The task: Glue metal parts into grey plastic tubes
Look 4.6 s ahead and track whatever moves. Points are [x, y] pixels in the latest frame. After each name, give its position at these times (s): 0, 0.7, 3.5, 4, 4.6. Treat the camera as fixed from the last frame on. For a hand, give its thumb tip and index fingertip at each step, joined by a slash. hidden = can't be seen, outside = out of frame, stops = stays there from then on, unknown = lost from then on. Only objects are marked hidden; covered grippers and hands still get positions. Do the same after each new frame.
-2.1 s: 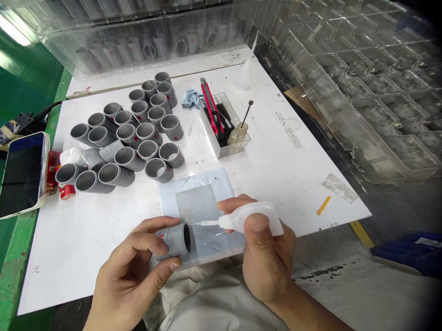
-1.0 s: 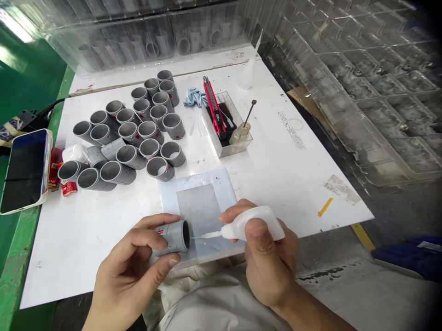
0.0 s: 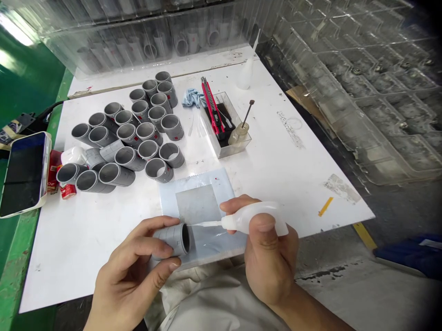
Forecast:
grey plastic tube: [171, 241] [172, 241] hidden hidden [180, 221]
white glue bottle: [256, 218] [253, 219] [251, 94] stops
right hand: [258, 214]/[225, 212] [249, 215]/[224, 212] [397, 132]/[393, 135] [292, 193]/[280, 186] [286, 191]/[276, 179]

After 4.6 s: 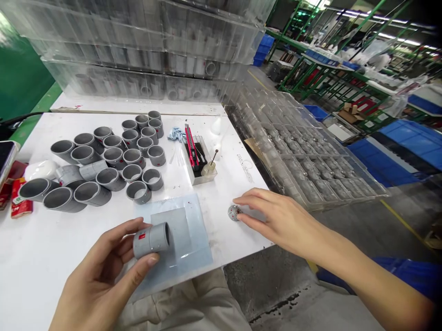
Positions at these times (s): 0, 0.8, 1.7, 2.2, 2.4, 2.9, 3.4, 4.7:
grey plastic tube: [152, 240] [155, 239] [157, 243] [156, 243] [156, 243] [152, 237] [141, 233] [146, 228]
small round metal part: [234, 212] [225, 214] [176, 238] [175, 240] [174, 239] [171, 230] [160, 238] [149, 228]
thin metal applicator rod: [213, 157] [213, 157] [213, 157] [213, 157] [213, 157] [213, 157] [213, 157] [154, 210]
left hand: [154, 253]/[141, 223] [159, 246]/[149, 224] [157, 252]/[152, 232] [157, 251]/[152, 232] [158, 251]/[152, 233] [156, 244]/[141, 222] [146, 236]/[131, 211] [148, 236]/[144, 211]
right hand: [239, 213]/[233, 204] [230, 214]/[226, 212] [185, 240]/[179, 233] [184, 241]/[176, 235] [182, 242]/[176, 236] [180, 230]/[176, 232] [169, 253]/[161, 243] [166, 209]/[156, 209]

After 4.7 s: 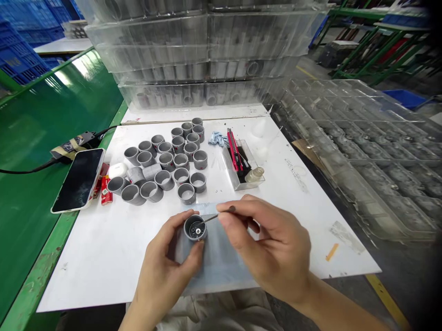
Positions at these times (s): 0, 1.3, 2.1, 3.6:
grey plastic tube: [195, 229] [208, 240] [208, 244] [201, 235]
small round metal part: [197, 230] [205, 238] [208, 242] [200, 234]
thin metal applicator rod: [215, 216] [296, 158] [267, 228] [303, 163]
left hand: [196, 237]/[192, 212] [201, 245]/[206, 224] [202, 248]/[212, 226] [199, 240]/[195, 211]
right hand: [224, 216]/[217, 215] [314, 148]/[310, 146] [278, 220]/[275, 212] [323, 157]/[320, 152]

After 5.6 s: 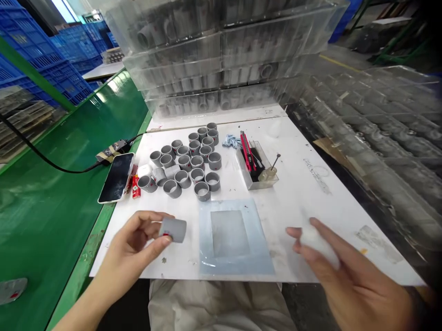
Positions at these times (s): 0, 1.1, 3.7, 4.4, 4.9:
grey plastic tube: [173, 230] [196, 248] stops
white glue bottle: [318, 245] [276, 278] hidden [269, 255] [263, 252]
left hand: [165, 230]/[161, 220] [198, 258]/[193, 234] [197, 264]/[197, 241] [194, 259]/[194, 244] [196, 257]/[196, 243]
right hand: [301, 248]/[313, 223] [271, 283]/[247, 259] unknown

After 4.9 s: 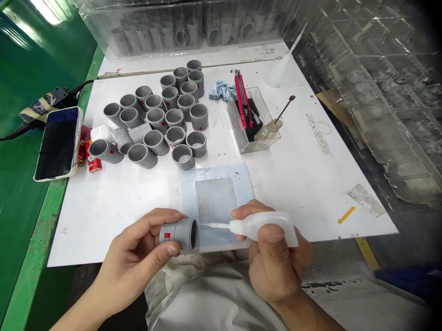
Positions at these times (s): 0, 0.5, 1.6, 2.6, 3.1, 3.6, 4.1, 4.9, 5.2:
white glue bottle: [266, 227] [266, 233] [265, 217] [263, 222] [272, 223] [255, 220] [252, 219] [254, 217] [255, 216]
left hand: [179, 236]/[180, 219] [177, 241]/[180, 220] [180, 248]/[178, 228] [180, 245]/[176, 230] [172, 243]/[179, 233] [170, 240]/[177, 240] [170, 238]/[177, 241] [170, 238]/[178, 239] [171, 239]/[180, 237]
right hand: [264, 227]/[239, 219] [260, 232]/[239, 226] [268, 209]/[239, 213] [264, 214]/[237, 222] [276, 211]/[243, 223] [247, 214]/[226, 224] [243, 214]/[226, 230] [245, 212]/[226, 217] [250, 210]/[229, 214]

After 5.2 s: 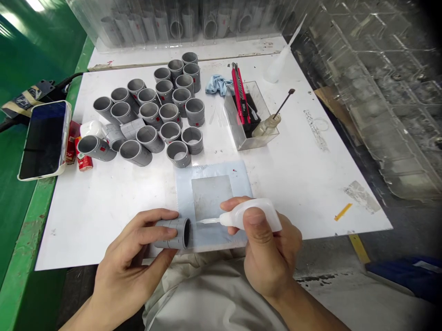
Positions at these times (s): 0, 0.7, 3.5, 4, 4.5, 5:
grey plastic tube: [172, 234] [173, 235] hidden [185, 209] [184, 209] [187, 211]
white glue bottle: [252, 215] [260, 217] [288, 110] stops
small round metal part: hidden hidden hidden [302, 187] [297, 186] [230, 214]
right hand: [247, 209]/[225, 213] [259, 210]/[233, 212] [441, 131]/outside [313, 193]/[293, 175] [304, 188]/[303, 184] [233, 221]/[228, 203]

